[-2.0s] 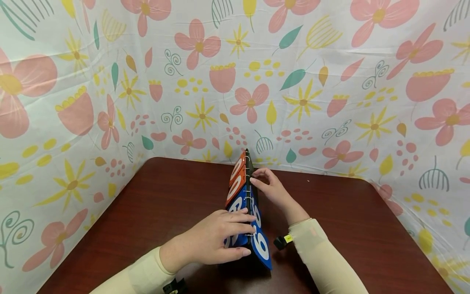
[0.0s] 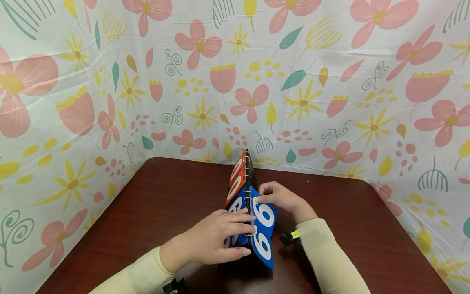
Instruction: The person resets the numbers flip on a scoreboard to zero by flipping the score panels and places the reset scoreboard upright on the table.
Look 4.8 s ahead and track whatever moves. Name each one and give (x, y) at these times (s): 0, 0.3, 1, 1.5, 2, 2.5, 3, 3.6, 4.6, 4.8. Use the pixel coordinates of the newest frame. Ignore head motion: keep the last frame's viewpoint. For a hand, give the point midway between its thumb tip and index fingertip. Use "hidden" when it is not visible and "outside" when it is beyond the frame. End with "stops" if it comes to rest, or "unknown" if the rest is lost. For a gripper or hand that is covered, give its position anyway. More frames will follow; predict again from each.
blue 6/5 number card: (264, 213) (266, 212) (268, 208) (256, 212) (256, 212) (266, 214) (268, 211) (271, 210) (276, 199) (273, 187)
right hand: (266, 201) (267, 200) (266, 193) (267, 192) (261, 196) (267, 199) (268, 196) (266, 196) (289, 182) (292, 171)

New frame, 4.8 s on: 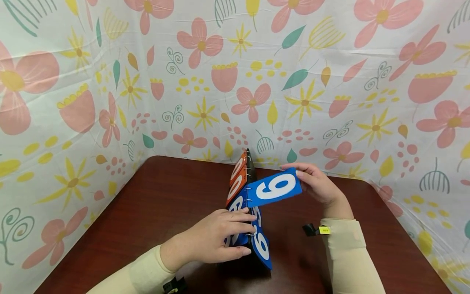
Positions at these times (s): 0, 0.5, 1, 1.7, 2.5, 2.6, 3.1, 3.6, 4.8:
blue 6/5 number card: (275, 187) (266, 182) (248, 181) (240, 175) stops
right hand: (293, 171) (274, 177) (254, 185) (250, 188) stops

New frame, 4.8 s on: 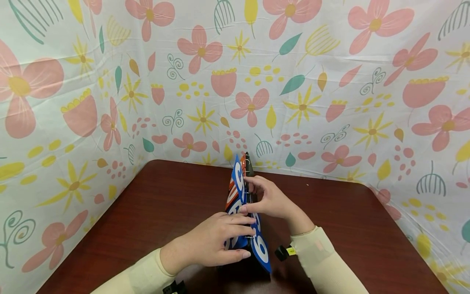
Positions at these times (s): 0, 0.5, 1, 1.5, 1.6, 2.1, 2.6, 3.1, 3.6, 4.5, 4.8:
blue 6/5 number card: (239, 179) (238, 179) (234, 178) (230, 179) (229, 179) (226, 180) (221, 192) (218, 199) (218, 201) (219, 206) (218, 201)
right hand: (249, 193) (250, 192) (247, 193) (246, 194) (246, 193) (242, 189) (239, 196) (239, 198) stops

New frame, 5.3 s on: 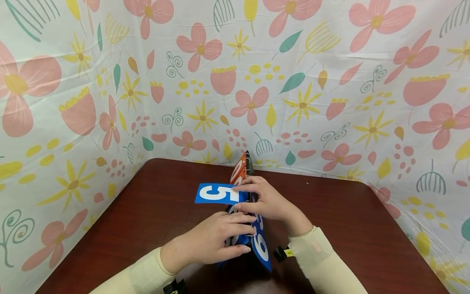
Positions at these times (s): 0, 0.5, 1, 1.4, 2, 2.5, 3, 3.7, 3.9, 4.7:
blue 6/5 number card: (220, 194) (221, 205) (220, 193) (222, 186) (230, 180) (220, 191) (236, 207) stops
blue 5/4 number card: (259, 221) (259, 221) (259, 221) (259, 221) (259, 221) (259, 221) (259, 221) (257, 215) (257, 215) (267, 208)
right hand: (242, 199) (242, 201) (243, 199) (245, 196) (248, 193) (246, 198) (248, 200) (262, 201) (262, 205) (271, 199)

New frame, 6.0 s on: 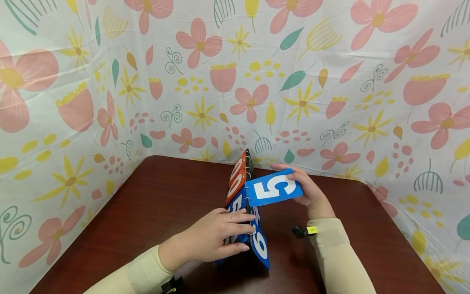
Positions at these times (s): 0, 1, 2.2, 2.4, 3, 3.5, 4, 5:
blue 5/4 number card: (274, 187) (226, 179) (236, 203) (236, 207) (235, 203) stops
blue 4/3 number card: (256, 215) (256, 215) (256, 215) (256, 215) (256, 213) (265, 212) (268, 207) (271, 200)
right hand: (285, 171) (247, 189) (247, 203) (248, 201) (260, 195) (267, 201) (268, 196) (273, 189)

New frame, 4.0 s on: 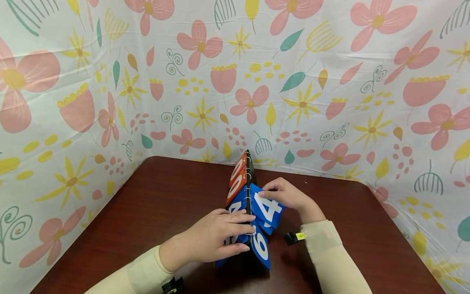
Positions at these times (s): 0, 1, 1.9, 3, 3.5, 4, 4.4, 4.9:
blue 4/3 number card: (268, 207) (271, 201) (273, 190) (247, 178) (221, 180) (222, 193) (233, 202) (233, 202)
right hand: (268, 197) (273, 190) (286, 171) (253, 175) (242, 188) (243, 193) (245, 197) (245, 197)

